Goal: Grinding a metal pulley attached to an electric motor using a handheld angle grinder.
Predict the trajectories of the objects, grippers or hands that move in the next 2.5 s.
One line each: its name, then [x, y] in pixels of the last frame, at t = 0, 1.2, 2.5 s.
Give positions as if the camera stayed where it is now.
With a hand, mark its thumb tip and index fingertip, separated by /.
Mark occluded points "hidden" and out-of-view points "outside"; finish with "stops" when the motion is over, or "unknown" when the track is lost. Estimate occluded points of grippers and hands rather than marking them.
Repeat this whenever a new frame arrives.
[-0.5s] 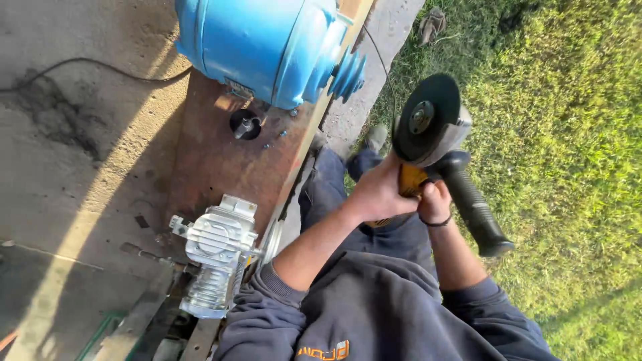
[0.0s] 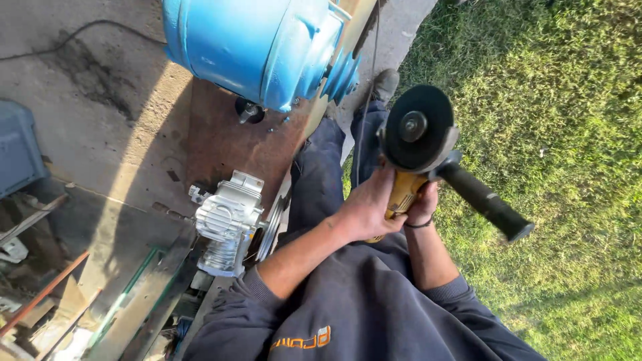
yellow and black angle grinder: [411, 172] [377, 158] [375, 149]
left hand: [406, 216]/[391, 153] [337, 102]/[360, 47] [336, 101]/[349, 55]
right hand: [434, 186]/[415, 152] [395, 163]/[386, 145] [391, 156]/[392, 137]

